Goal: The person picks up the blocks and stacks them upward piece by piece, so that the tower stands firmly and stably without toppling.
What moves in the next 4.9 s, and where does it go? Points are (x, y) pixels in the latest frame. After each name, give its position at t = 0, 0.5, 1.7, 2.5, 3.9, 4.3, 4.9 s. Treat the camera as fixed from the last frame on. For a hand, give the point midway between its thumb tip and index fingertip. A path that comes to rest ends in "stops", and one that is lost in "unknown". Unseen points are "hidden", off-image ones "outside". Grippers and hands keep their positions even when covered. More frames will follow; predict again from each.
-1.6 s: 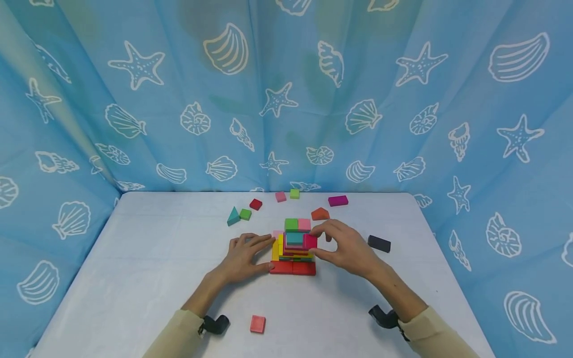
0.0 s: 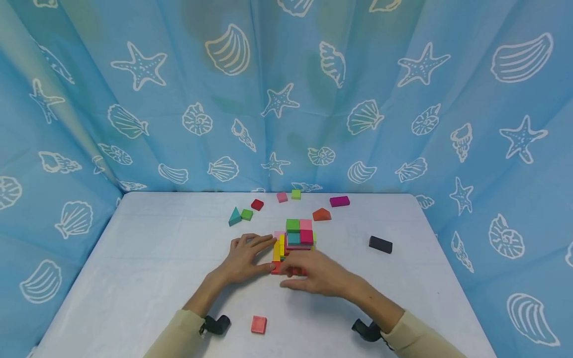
red square block: (259, 325) (258, 335) (293, 239) stops
right hand: (286, 278) (262, 329) (295, 240) (295, 241) (302, 193) (301, 195) (304, 191)

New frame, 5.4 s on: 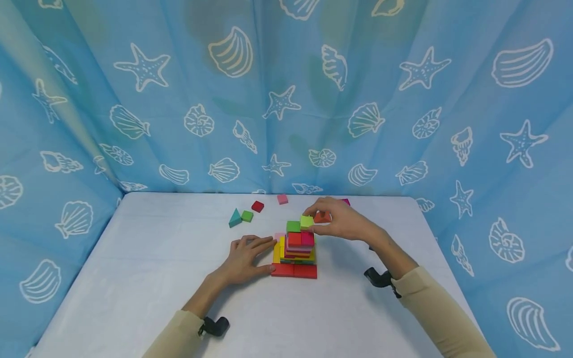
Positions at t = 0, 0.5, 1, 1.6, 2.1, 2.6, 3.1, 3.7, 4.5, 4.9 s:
light pink square block: (283, 199) (283, 199) (283, 199) (283, 199) (289, 199) (296, 210) (293, 224) stops
right hand: (309, 223) (310, 224) (300, 200) (289, 200) (294, 199) (302, 211) (299, 225) (300, 226) (315, 250) (315, 251)

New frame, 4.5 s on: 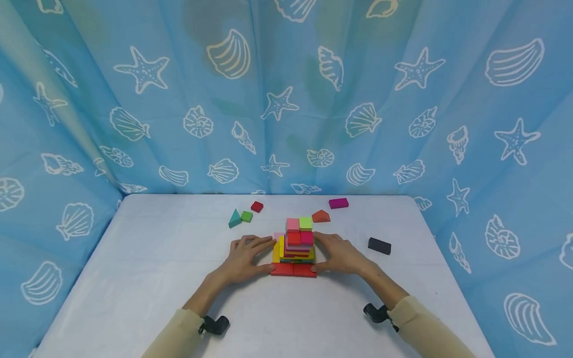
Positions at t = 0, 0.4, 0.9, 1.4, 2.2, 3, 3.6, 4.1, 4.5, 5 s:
green square block: (246, 216) (246, 216) (246, 216) (246, 216) (247, 220) (270, 227) (293, 238) stops
left hand: (280, 251) (280, 251) (280, 251) (274, 236) (255, 217) (276, 227) (298, 239) (299, 236) (299, 236) (289, 219)

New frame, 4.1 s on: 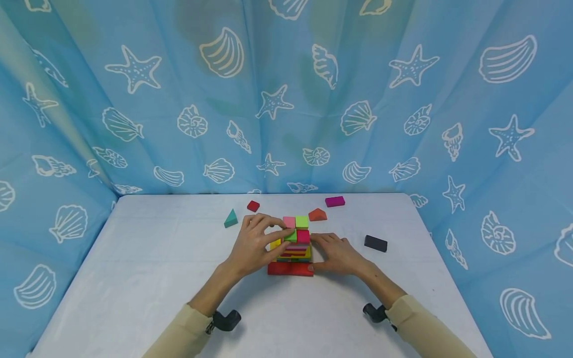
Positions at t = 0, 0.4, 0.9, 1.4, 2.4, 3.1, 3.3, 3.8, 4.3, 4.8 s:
red square block: (253, 206) (253, 206) (253, 206) (253, 206) (304, 234) stops
left hand: (296, 236) (295, 235) (285, 218) (262, 205) (307, 232) (308, 234) (308, 234) (290, 223) (278, 246) (279, 248)

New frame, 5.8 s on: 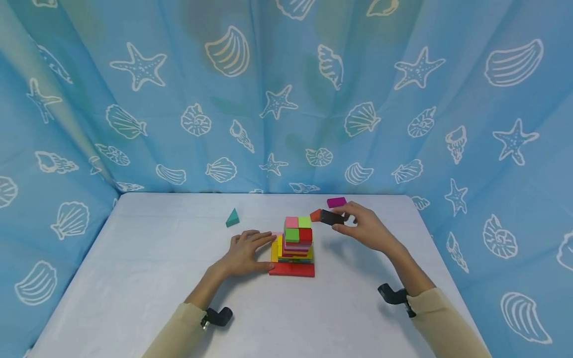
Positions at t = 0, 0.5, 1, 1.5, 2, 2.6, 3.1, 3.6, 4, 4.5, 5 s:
black rectangular block: (332, 218) (304, 220) stops
magenta rectangular block: (337, 202) (337, 202) (337, 202) (337, 202) (337, 202) (337, 205) (316, 213) (305, 234) (303, 234) stops
right hand: (335, 220) (307, 220) (304, 219) (304, 219) (335, 198) (338, 204) (319, 214) (308, 236) (306, 237) (304, 235) (324, 209)

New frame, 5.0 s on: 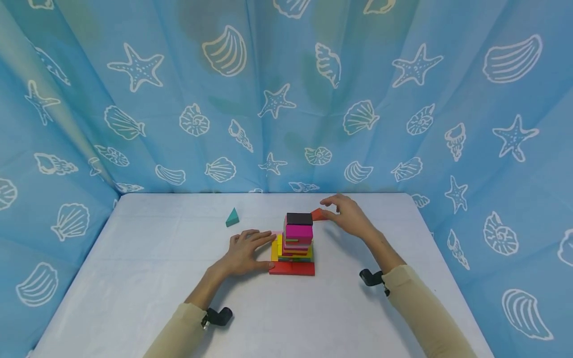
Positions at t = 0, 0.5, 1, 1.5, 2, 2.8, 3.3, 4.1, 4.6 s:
orange triangular block: (319, 214) (318, 213) (302, 206) (299, 215) stops
right hand: (324, 208) (324, 213) (311, 207) (306, 215) (312, 206) (314, 248) stops

